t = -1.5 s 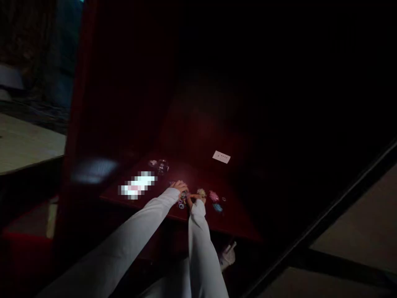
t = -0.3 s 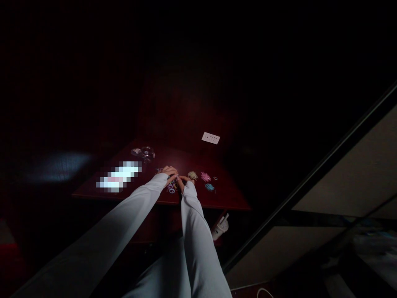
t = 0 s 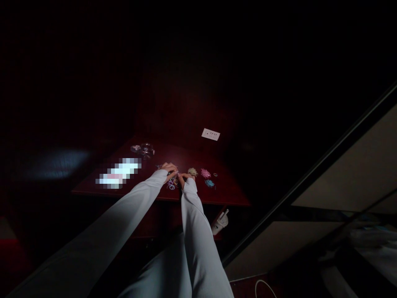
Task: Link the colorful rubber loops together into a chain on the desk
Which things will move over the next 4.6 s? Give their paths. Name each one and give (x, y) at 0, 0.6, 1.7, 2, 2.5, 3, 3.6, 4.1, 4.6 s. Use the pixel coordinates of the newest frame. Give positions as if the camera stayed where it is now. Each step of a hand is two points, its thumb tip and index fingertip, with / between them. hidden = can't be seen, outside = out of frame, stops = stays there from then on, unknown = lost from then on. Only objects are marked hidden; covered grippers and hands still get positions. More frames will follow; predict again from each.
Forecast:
blue rubber loop: (178, 175) (215, 183) hidden hidden hidden hidden hidden hidden hidden
blue rubber loop: hidden hidden hidden hidden hidden hidden (174, 171) (176, 172) (209, 181)
left hand: (176, 171)/(176, 174) (169, 163)/(170, 165) (167, 162)/(168, 165) (168, 163)/(169, 167) (169, 163)/(169, 168) (170, 164)/(171, 165) (173, 169)/(173, 170) (171, 166)/(171, 170) (170, 164)/(170, 169)
right hand: (178, 174)/(176, 177) (215, 182)/(214, 182) (183, 173)/(182, 170) (174, 174)/(171, 173) (172, 177)/(171, 175) (174, 172)/(174, 174) (174, 174)/(174, 175) (177, 173)/(176, 175) (211, 180)/(210, 182)

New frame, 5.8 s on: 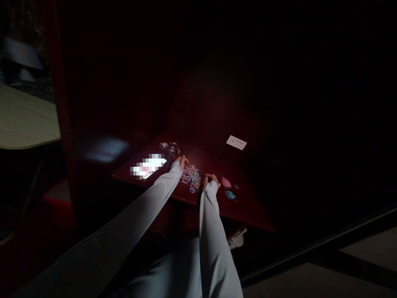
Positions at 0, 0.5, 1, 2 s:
left hand: (183, 155)/(187, 163) (184, 157)/(188, 165) (178, 150)/(187, 159) (178, 164)/(181, 164)
right hand: (204, 176)/(203, 175) (198, 179)/(196, 176) (199, 176)/(194, 175) unknown

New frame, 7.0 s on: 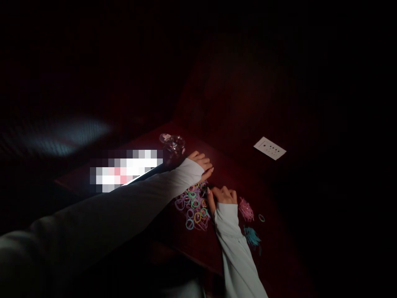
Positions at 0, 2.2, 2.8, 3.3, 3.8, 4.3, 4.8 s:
blue rubber loop: (209, 190) (260, 240) hidden hidden hidden hidden hidden
left hand: (211, 169)/(208, 171) (210, 170)/(207, 179) (208, 160)/(211, 172) (200, 144)/(199, 155) (193, 141)/(191, 152) (193, 143)/(192, 153) (195, 141)/(193, 154)
right hand: (214, 188)/(212, 194) (265, 236)/(258, 250) (276, 235)/(268, 236) (211, 181)/(208, 187) (212, 182)/(202, 187) (203, 187)/(203, 183) (201, 185)/(199, 183)

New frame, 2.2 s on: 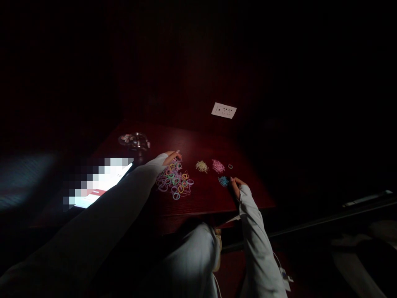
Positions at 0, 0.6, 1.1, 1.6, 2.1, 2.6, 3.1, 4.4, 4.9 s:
left hand: (178, 149)/(179, 157) (173, 142)/(180, 151) (160, 131)/(163, 141) (152, 131)/(155, 141) stops
right hand: (230, 176)/(230, 186) (236, 172)/(234, 175) (182, 158)/(183, 163) (183, 158)/(179, 166) (179, 165)/(178, 162) (177, 164)/(176, 163) (179, 160)/(179, 162) (184, 156)/(184, 157) (192, 158)/(191, 160)

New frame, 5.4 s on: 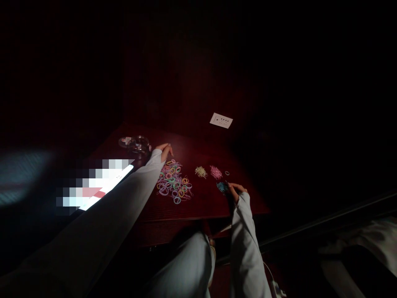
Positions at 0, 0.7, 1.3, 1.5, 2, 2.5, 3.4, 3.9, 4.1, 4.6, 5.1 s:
left hand: (170, 145)/(171, 154) (166, 142)/(167, 151) (165, 142)/(167, 150) (166, 141)/(168, 150) (171, 143)/(172, 152) (168, 143)/(171, 152) (169, 143)/(171, 151) (169, 143)/(171, 151) (178, 151)/(177, 154) (182, 159)/(177, 167) (184, 159)/(180, 167)
right hand: (232, 184)/(230, 186) (215, 183)/(217, 182) (217, 182)/(216, 185) (202, 176)/(201, 177) (180, 165)/(180, 166) (178, 166)/(180, 170) (179, 167)/(175, 167) (180, 165)/(179, 168) (183, 163)/(181, 165) (184, 163)/(183, 163) (185, 161)/(184, 162)

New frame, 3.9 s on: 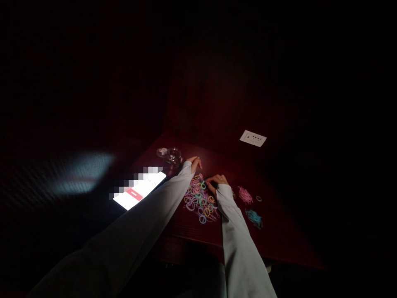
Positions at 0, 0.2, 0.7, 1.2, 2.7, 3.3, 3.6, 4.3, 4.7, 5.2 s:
left hand: (198, 157)/(199, 165) (206, 165)/(205, 169) (209, 175)/(203, 182) (211, 175)/(206, 182) (204, 162)/(204, 161) (203, 162)/(204, 163) (203, 162)/(204, 163) (204, 162)/(205, 164) (207, 164)/(208, 166) (211, 163)/(202, 176)
right hand: (206, 180)/(204, 183) (209, 179)/(207, 180) (211, 179)/(210, 179) (212, 177)/(211, 178) (203, 181)/(201, 179) (203, 180)/(200, 179) (204, 180)/(202, 179) (200, 182)/(200, 185) (205, 177)/(205, 181) (207, 175)/(207, 179)

